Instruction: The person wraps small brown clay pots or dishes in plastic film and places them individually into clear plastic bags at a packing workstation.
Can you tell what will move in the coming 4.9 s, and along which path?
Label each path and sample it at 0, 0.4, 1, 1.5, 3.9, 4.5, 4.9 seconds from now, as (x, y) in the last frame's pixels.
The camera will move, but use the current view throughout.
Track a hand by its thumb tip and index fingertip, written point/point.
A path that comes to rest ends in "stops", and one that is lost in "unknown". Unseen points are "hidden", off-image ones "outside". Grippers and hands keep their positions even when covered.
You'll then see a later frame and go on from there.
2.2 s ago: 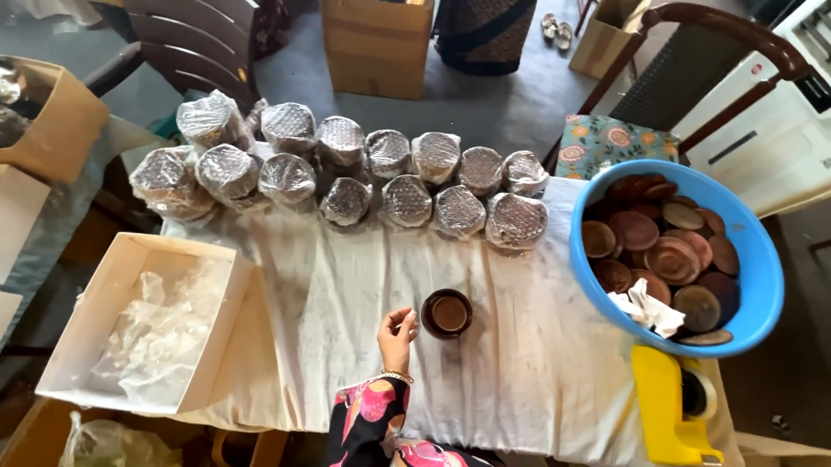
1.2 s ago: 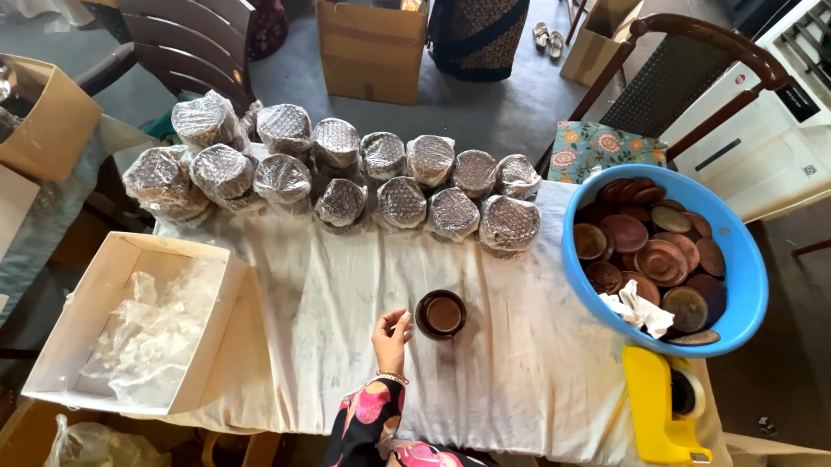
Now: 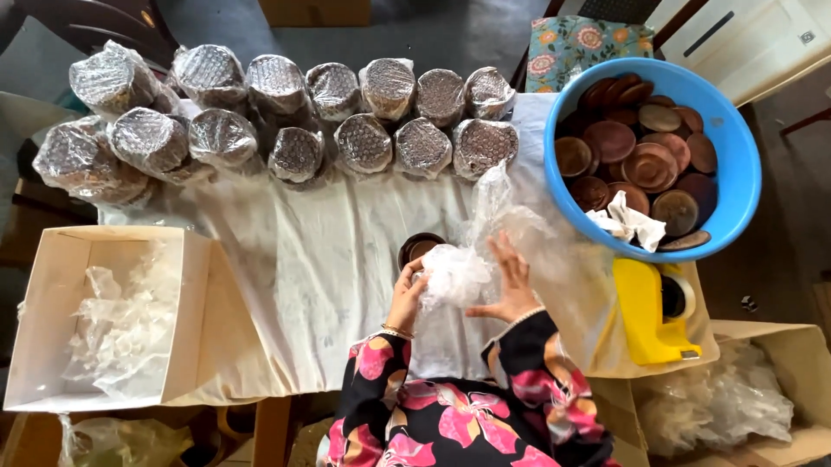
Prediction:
clear bubble wrap sheet: (454, 275) (438, 277) (453, 307) (477, 288) (371, 233) (372, 241) (420, 250)
crumpled clear plastic piece: (500, 214) (474, 211) (517, 224) (538, 214) hidden hidden hidden
left hand: (428, 275)/(428, 259) (409, 270)/(413, 258) (417, 272)/(425, 270) (433, 271)/(437, 263) (365, 242)/(370, 234) (364, 266)/(376, 247) (410, 275)/(407, 258)
right hand: (471, 301)/(494, 241) (500, 267)/(497, 226) (535, 249)/(533, 243) (542, 262)/(536, 248) (679, 366)/(687, 351) (461, 278)/(466, 258) (438, 258)/(433, 237)

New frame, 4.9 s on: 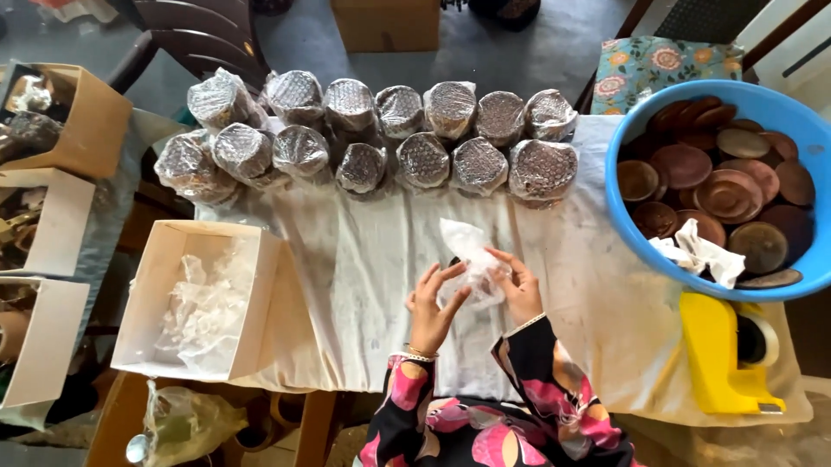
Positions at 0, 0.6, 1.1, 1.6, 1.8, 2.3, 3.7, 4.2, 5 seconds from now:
clear bubble wrap sheet: (471, 263) (478, 258) (484, 273) (486, 297) (466, 286) (451, 274) (456, 295) (459, 287) (481, 320)
left hand: (460, 286)/(458, 270) (408, 268)/(414, 268) (381, 285)/(374, 277) (475, 270)/(469, 264) (442, 250)/(442, 252) (417, 245)/(419, 241) (420, 241)/(424, 247) (407, 244)/(414, 238) (473, 286)/(458, 237)
right hand: (488, 272)/(485, 252) (556, 255)/(549, 239) (574, 253)/(568, 238) (503, 263)/(502, 241) (495, 277)/(498, 256) (508, 269)/(504, 261) (502, 283)/(495, 282) (520, 278)/(513, 271) (491, 273)/(483, 275)

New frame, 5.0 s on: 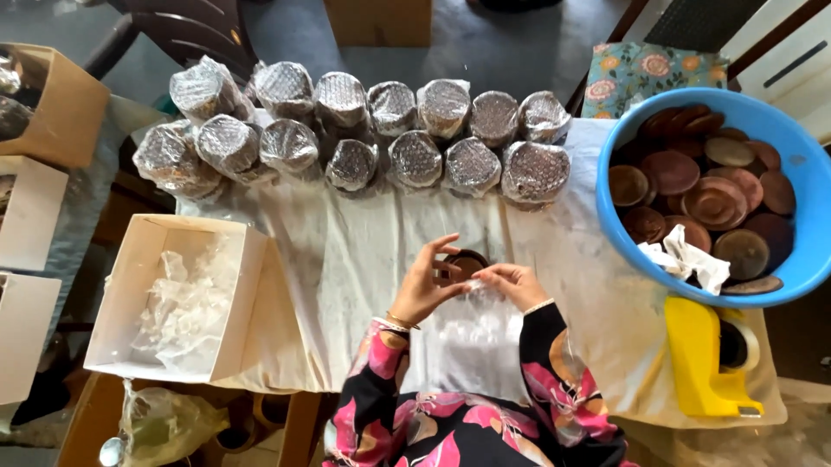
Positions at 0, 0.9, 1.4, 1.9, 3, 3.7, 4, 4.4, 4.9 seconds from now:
clear bubble wrap sheet: (475, 322) (467, 299) (470, 294) (471, 293) (476, 293) (467, 299) (459, 310) (461, 308) (464, 294)
left hand: (469, 288)/(455, 237) (457, 281)/(453, 256) (465, 280)/(465, 267) (459, 275)/(459, 271) (462, 283)/(464, 275) (456, 286)/(462, 280) (446, 271)/(444, 268) (448, 271)/(449, 271) (443, 262)/(444, 265)
right hand: (486, 274)/(478, 276) (496, 272)/(489, 266) (488, 267)/(482, 263) (475, 286)/(479, 263) (475, 289)/(488, 265) (470, 298)/(482, 268) (477, 295)/(483, 269) (486, 280)/(482, 278) (503, 266)/(499, 265)

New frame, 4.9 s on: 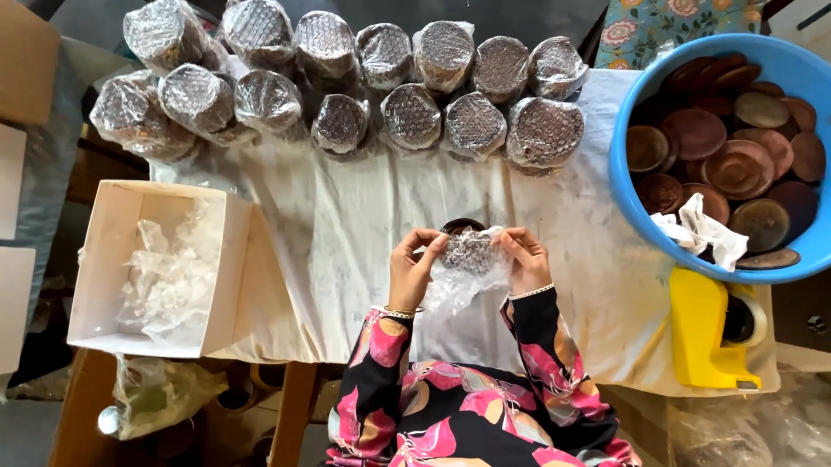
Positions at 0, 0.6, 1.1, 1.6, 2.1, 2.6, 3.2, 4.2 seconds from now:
clear bubble wrap sheet: (465, 269) (466, 275) (461, 299) (462, 303) (480, 294) (470, 293) (484, 293) (472, 292)
left hand: (442, 238)/(443, 239) (442, 241)/(441, 242) (447, 243)/(452, 246) (475, 268)/(466, 264) (484, 273)/(472, 267) (480, 265)/(472, 258) (488, 271)/(483, 269) (465, 253)/(471, 250)
right hand: (507, 237)/(503, 235) (504, 236)/(511, 233) (491, 282)/(497, 257) (487, 247)/(481, 242) (515, 231)/(508, 233) (494, 249)/(490, 249) (497, 241)/(496, 245) (494, 254)/(495, 253)

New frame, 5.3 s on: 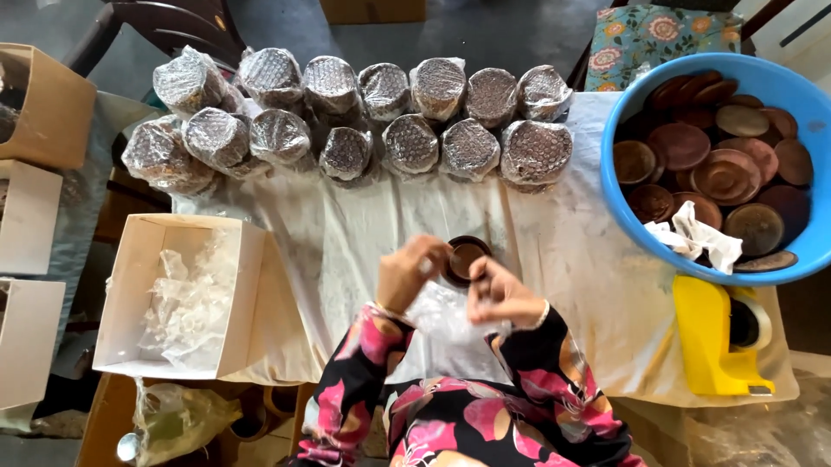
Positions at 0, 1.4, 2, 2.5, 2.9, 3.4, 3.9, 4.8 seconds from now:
clear bubble wrap sheet: (451, 318) (453, 328) (429, 321) (447, 317) (448, 313) (446, 298) (447, 302) (448, 311)
left hand: (441, 257)/(442, 248) (469, 282)/(472, 271) (276, 278)/(274, 277) (177, 295)/(161, 312) (147, 325)/(124, 327) (188, 280)/(193, 293) (172, 301)/(153, 288) (193, 296)/(179, 296)
right hand: (478, 318)/(475, 280) (477, 277)/(462, 273) (468, 267)/(465, 273) (484, 259)/(483, 263) (491, 256)/(488, 260) (487, 261)/(487, 265) stops

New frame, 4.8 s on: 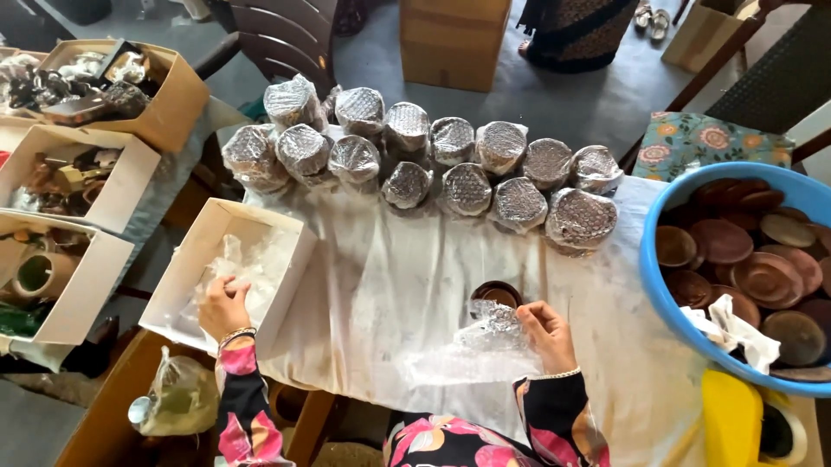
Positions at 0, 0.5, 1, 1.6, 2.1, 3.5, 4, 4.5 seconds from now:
clear bubble wrap sheet: (474, 350) (479, 342) (476, 344) (491, 346) (505, 324) (497, 334) (501, 339) (472, 304)
left hand: (246, 284)/(235, 281) (250, 289)/(241, 272) (237, 286)/(231, 273) (503, 318)/(499, 317) (474, 298)/(473, 284) (526, 303)/(523, 300) (526, 304)/(536, 301) (512, 312)/(514, 306)
right hand: (524, 313)/(521, 315) (527, 311)/(524, 316) (525, 310)/(523, 316) (525, 315)/(524, 313) (558, 311)/(549, 304) (542, 310)/(535, 307) (557, 308)/(560, 296) (539, 302)/(544, 292)

